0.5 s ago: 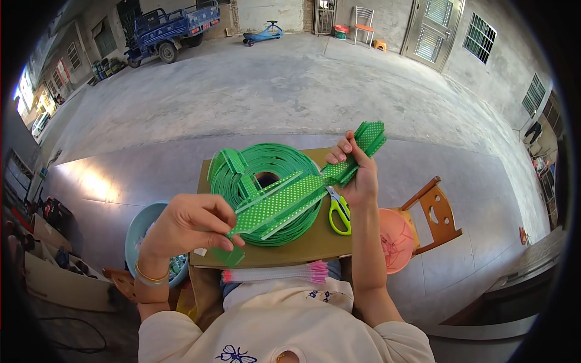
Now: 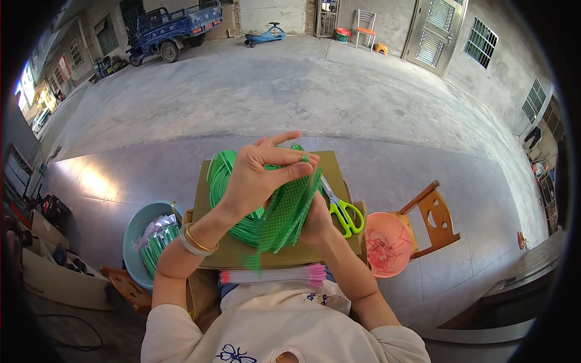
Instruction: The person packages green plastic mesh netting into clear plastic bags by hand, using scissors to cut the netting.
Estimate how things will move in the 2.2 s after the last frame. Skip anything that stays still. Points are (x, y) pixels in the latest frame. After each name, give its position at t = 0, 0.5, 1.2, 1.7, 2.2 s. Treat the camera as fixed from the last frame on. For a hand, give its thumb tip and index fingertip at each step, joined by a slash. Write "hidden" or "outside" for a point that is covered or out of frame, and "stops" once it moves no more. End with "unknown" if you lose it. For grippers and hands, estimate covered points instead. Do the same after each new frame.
left hand: (309, 175)/(311, 167) (291, 161)/(287, 158) (289, 162)/(278, 168) (284, 169)/(271, 170) (277, 172)/(283, 163)
right hand: (310, 168)/(275, 173) (315, 172)/(265, 179) (290, 208)/(273, 195) (282, 208)/(271, 212) (282, 213)/(268, 211)

